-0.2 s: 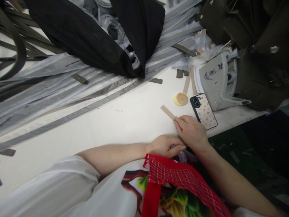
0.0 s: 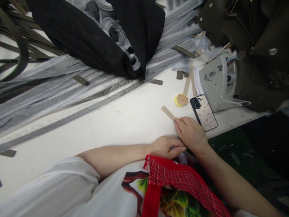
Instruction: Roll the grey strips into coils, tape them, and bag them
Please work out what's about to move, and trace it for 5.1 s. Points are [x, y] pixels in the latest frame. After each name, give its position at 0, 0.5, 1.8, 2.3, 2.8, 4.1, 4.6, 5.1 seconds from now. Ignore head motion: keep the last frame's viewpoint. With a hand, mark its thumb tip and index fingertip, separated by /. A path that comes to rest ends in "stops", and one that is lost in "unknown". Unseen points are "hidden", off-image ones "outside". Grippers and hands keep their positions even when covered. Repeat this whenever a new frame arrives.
grey strip coil in clear sleeve: [182, 158] [181, 157] [179, 173] [186, 182] [184, 178] [200, 163] [208, 165] [214, 150]
small white paper band: hidden [170, 112] [194, 176] [196, 169] [194, 165] [205, 161] [206, 166] [217, 153]
left hand: [185, 150]/[187, 152] [184, 151]/[186, 152] [195, 164]/[189, 164] [200, 178]/[191, 177] [195, 167]/[188, 168] [220, 170]/[203, 154] [218, 175]/[203, 158] [230, 161]/[212, 144]
right hand: [176, 123]/[176, 120] [178, 121]/[178, 122] [193, 176]/[194, 178] [203, 159]/[191, 163] [200, 165]/[188, 164] [247, 152]/[245, 138] [258, 100]/[244, 102] [239, 114]/[238, 119]

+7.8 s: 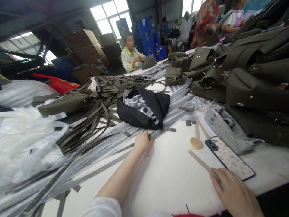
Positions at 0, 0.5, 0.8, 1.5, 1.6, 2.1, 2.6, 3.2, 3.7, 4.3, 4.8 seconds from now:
long grey strip in clear sleeve: [149, 135] [156, 133] [200, 171] [238, 197] outside outside outside outside [267, 207] outside outside
left hand: [153, 140]/[148, 136] [162, 139]/[158, 140] [206, 187]/[202, 181] [209, 161]/[219, 178] [233, 190]/[246, 214] [202, 162]/[217, 181] [213, 169]/[230, 198] outside [271, 212]/outside outside outside/[261, 213]
right hand: [213, 178]/[213, 171] [205, 175]/[202, 168] [203, 162]/[194, 164] outside outside outside outside outside outside outside/[273, 206] outside

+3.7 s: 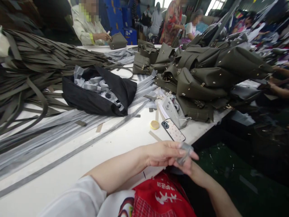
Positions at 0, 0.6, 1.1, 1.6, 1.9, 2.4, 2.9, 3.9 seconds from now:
long grey strip in clear sleeve: [185, 153] [189, 164] [205, 160] [187, 153] [183, 147] [184, 153] [178, 141] [177, 133]
left hand: [185, 152]/[194, 157] [192, 156]/[192, 179] [191, 158]/[183, 158] [185, 134]/[194, 158] [185, 154]/[180, 144] [185, 135]/[183, 159] [183, 149]/[171, 143] [182, 135]/[178, 135]
right hand: [178, 166]/[172, 167] [192, 166]/[188, 153] [217, 171]/[212, 172] [187, 154]/[182, 153] [193, 178]/[187, 181] [185, 159]/[184, 149] [204, 169]/[200, 172] [184, 168]/[177, 172]

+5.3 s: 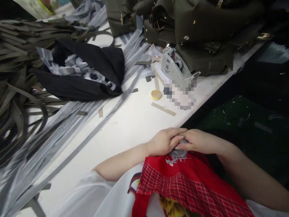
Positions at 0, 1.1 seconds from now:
long grey strip in clear sleeve: [180, 149] [169, 145]
left hand: [180, 137]/[185, 130] [168, 133]/[172, 135]
right hand: [180, 147]/[177, 145] [169, 120]/[168, 119]

